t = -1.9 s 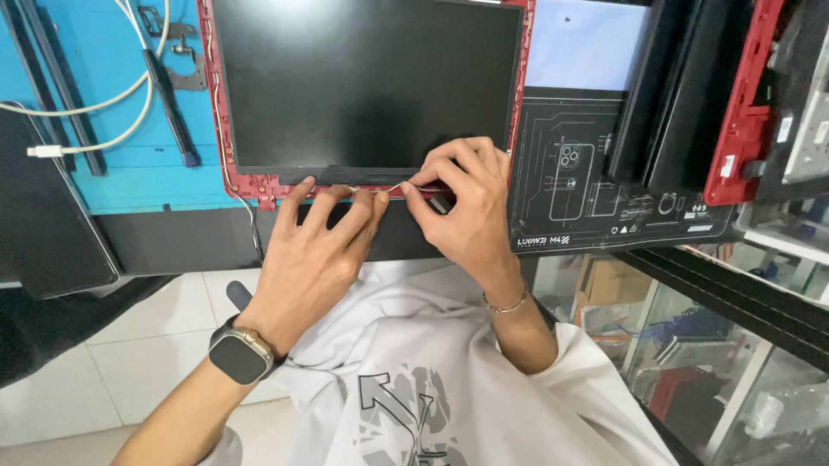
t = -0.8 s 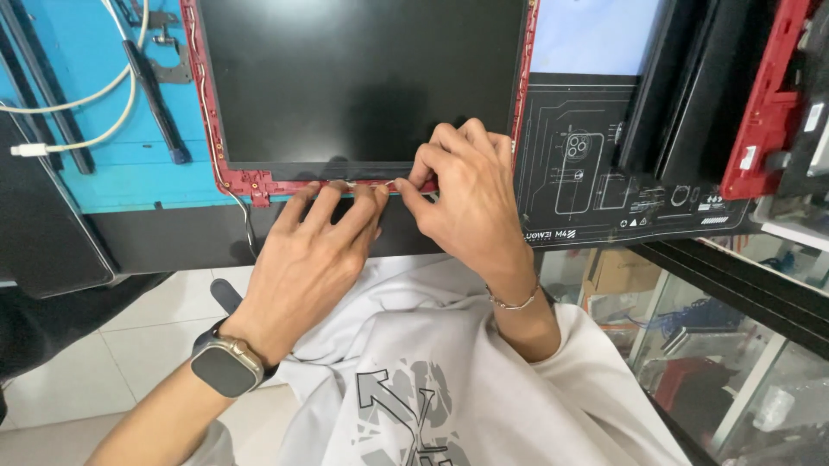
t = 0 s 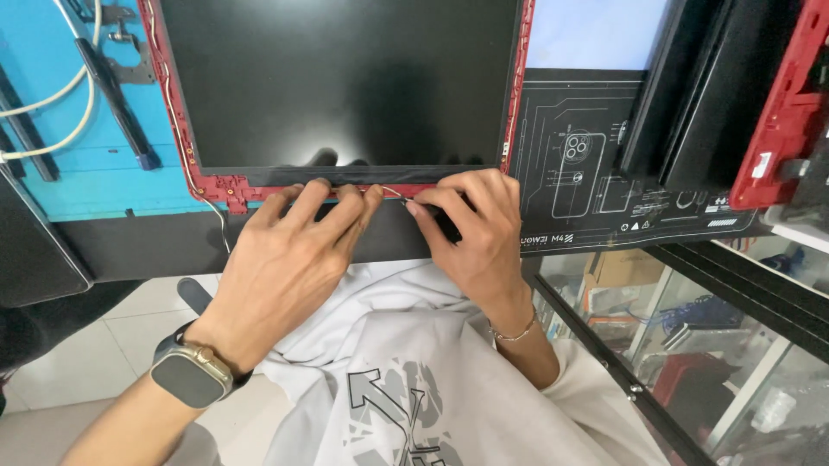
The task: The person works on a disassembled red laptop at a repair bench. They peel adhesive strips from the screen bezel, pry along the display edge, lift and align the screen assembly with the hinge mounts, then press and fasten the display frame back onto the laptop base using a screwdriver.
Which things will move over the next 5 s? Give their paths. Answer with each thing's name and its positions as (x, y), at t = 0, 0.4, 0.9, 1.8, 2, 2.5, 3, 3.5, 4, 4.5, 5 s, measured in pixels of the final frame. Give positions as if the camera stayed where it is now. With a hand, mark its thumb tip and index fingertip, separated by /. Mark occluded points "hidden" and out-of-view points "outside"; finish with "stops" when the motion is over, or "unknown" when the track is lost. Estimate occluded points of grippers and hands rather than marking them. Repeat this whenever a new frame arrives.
thin white laptop cable: (392, 192) (396, 195) (401, 194) (413, 194) (413, 193) (413, 195) (410, 188) stops
left hand: (338, 239)/(366, 178) (344, 241)/(372, 182) (357, 242)/(390, 187) (367, 245)/(392, 190) (366, 245)/(391, 190) (363, 246)/(391, 189) (367, 240)/(391, 186) (373, 235)/(390, 184) (373, 236)/(390, 178) (387, 225)/(389, 183) (381, 235)/(392, 189)
right hand: (411, 204)/(422, 199) (412, 204)/(423, 198) (414, 199)/(426, 198) (427, 191)/(436, 184) (426, 187)/(435, 184) (424, 187)/(435, 183) (419, 181)/(430, 177) (411, 181)/(422, 178) (416, 185)/(425, 183) (418, 202)/(424, 200) (426, 192)/(432, 187)

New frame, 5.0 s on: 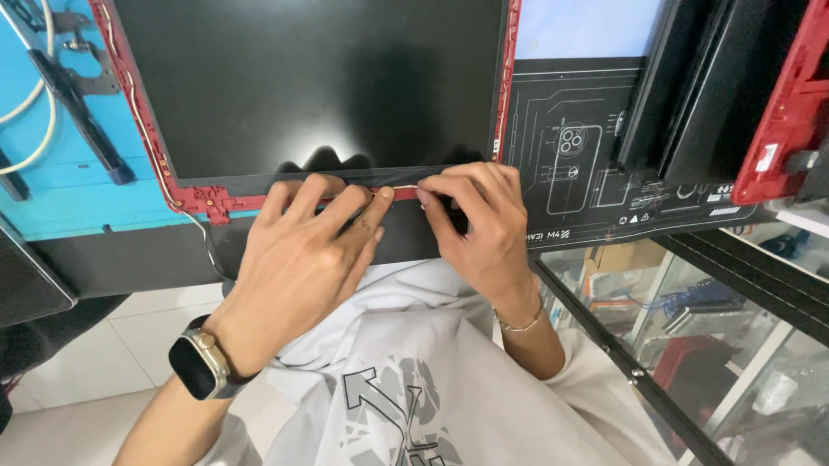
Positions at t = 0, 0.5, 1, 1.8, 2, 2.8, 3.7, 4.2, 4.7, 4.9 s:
thin white laptop cable: (404, 188) (409, 185) (405, 186) (401, 195) (404, 193) (412, 192) (418, 191) (427, 192) (437, 193) (438, 193)
left hand: (376, 238)/(386, 190) (382, 230)/(398, 181) (381, 229)/(392, 186) (369, 238)/(378, 192) (376, 236)/(376, 188) (396, 238)/(375, 194) (397, 242)/(398, 189) (403, 240)/(410, 185) (413, 240)/(421, 185) (412, 241)/(423, 188)
right hand: (421, 191)/(427, 187) (422, 187)/(420, 184) (429, 197)/(420, 190) (433, 194)/(425, 190) (428, 195)/(427, 188) (439, 200)/(446, 189) (435, 189)/(449, 184) (445, 206)/(452, 199) (456, 209)/(460, 187) (459, 195)/(461, 177)

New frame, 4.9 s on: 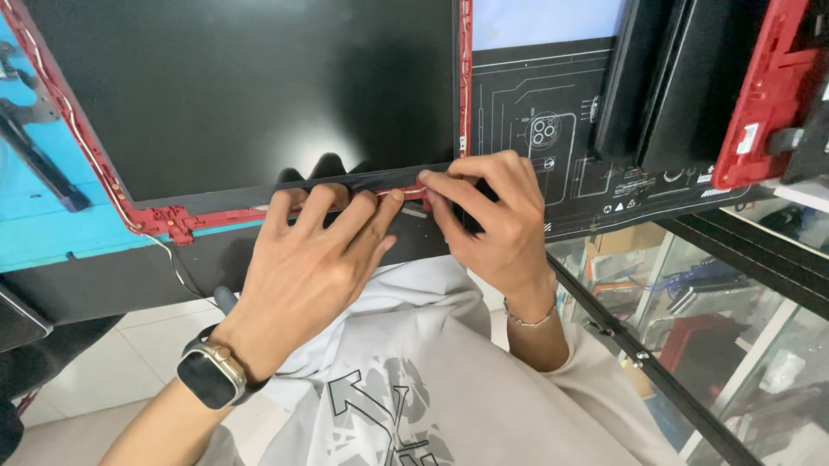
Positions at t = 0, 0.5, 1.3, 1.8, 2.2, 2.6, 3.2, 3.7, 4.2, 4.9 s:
left hand: (386, 243)/(392, 188) (380, 240)/(393, 186) (382, 245)/(395, 190) (380, 241)/(398, 186) (396, 237)/(402, 187) (396, 239)/(405, 188) (393, 238)/(406, 188) (391, 235)/(404, 186) (395, 237)/(404, 186) (394, 230)/(418, 176)
right hand: (433, 192)/(431, 174) (428, 192)/(430, 182) (438, 226)/(422, 198) (457, 208)/(461, 189) (438, 211)/(453, 200) (436, 212)/(446, 202) (437, 194)/(446, 186) (430, 185)/(443, 189) (432, 189)/(443, 187) (440, 213)/(451, 197)

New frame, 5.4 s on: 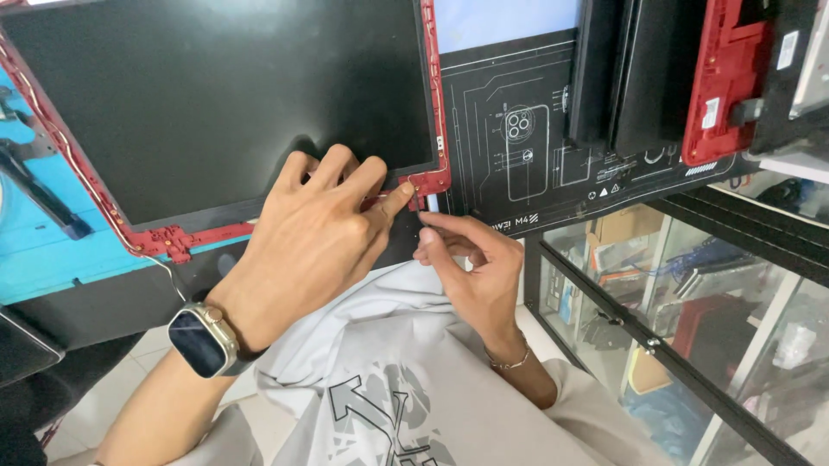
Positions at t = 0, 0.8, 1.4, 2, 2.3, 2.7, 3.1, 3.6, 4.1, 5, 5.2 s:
red laptop screen assembly: (240, 91) (240, 91) (240, 91) (226, 109) (229, 98) (280, 85) (248, 79) (237, 79) (243, 82) (260, 95) (258, 84)
thin white laptop cable: (399, 197) (397, 195) (389, 202) (328, 224) stops
left hand: (387, 231)/(400, 188) (382, 232)/(404, 190) (371, 243)/(405, 190) (109, 217)/(17, 175) (49, 220)/outside (31, 220)/outside (54, 209)/(70, 185) (17, 198)/(49, 198) (31, 192)/(56, 196) (61, 184)/(92, 198) (49, 186)/(80, 194)
right hand: (427, 237)/(426, 215) (416, 236)/(412, 216) (415, 235)/(418, 217) (409, 150)/(451, 79) (418, 136)/(458, 67) (425, 102)/(438, 67) (436, 100)/(443, 57) (436, 104)/(445, 56) (443, 107)/(457, 56) (454, 114)/(468, 60) (455, 105)/(463, 53)

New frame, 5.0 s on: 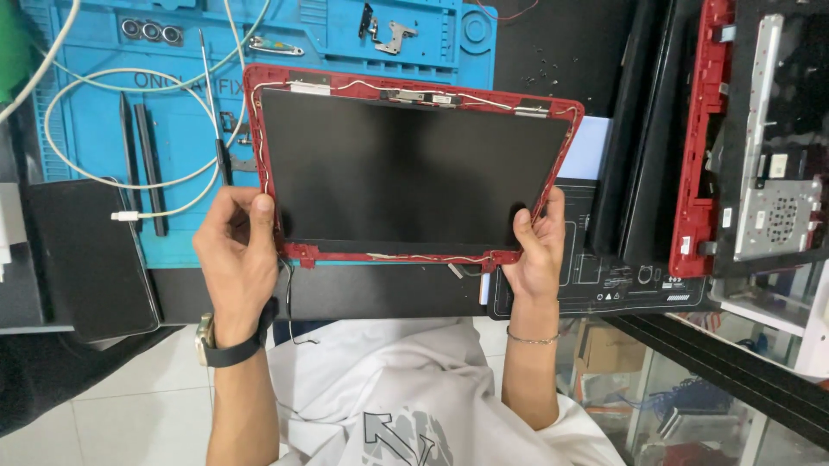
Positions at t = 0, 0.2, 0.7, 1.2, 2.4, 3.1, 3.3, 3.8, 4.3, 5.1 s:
red laptop screen assembly: (407, 172) (407, 166) (417, 149) (417, 150) (419, 152) (413, 157) (413, 159) (415, 160) (409, 156) (404, 160)
left hand: (267, 193)/(270, 208) (261, 193)/(264, 203) (264, 246)/(278, 237) (276, 250)/(279, 233) (266, 254)/(259, 245) (273, 264)/(282, 236) (274, 266)/(282, 232) (285, 258)/(284, 241) (295, 257)/(285, 237) (327, 215)/(317, 174)
right hand: (522, 211)/(532, 183) (521, 206)/(528, 178) (525, 202)/(532, 174) (525, 202)/(533, 172) (530, 201)/(535, 174) (520, 198)/(525, 176) (518, 193)/(524, 171) (503, 196)/(521, 168) (473, 211)/(531, 161) (459, 221)/(532, 164)

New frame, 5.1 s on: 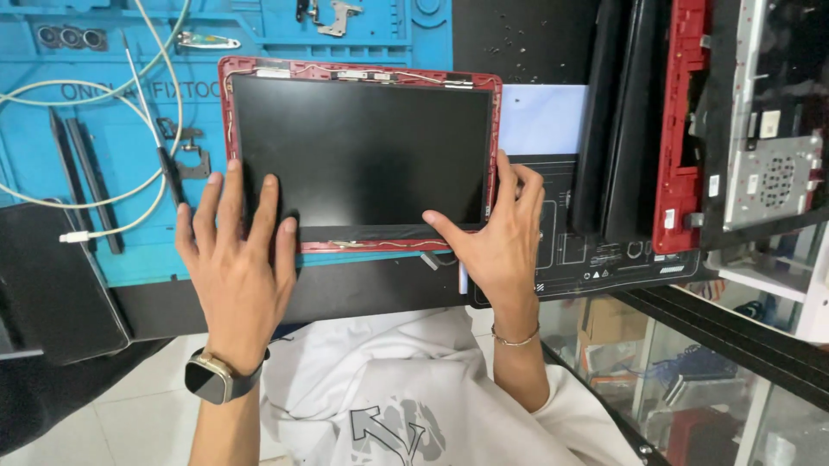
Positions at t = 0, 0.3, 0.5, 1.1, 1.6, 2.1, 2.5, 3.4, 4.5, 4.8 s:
red laptop screen assembly: (363, 155) (363, 158) (359, 149) (354, 145) (354, 147) (352, 148) (348, 151) (359, 142) (385, 164) (385, 164)
black-handled screwdriver: (162, 149) (162, 149) (162, 149) (162, 149) (162, 149) (162, 149) (162, 149) (169, 140) (436, 129) (422, 154)
left hand: (283, 221)/(265, 180) (285, 211)/(236, 159) (276, 197)/(225, 141) (259, 183)/(229, 154) (249, 182)/(234, 160) (244, 184)/(236, 168) (235, 191)/(234, 171) (205, 200)/(182, 166) (431, 145)/(432, 141) (416, 164)/(422, 156)
right hand: (427, 214)/(497, 150) (462, 189)/(503, 149) (464, 174)/(500, 140) (474, 162)/(500, 132) (489, 167)/(499, 134) (494, 177)/(498, 135) (486, 183)/(493, 139) (379, 206)/(378, 200) (545, 163)/(550, 144) (524, 166)/(539, 140)

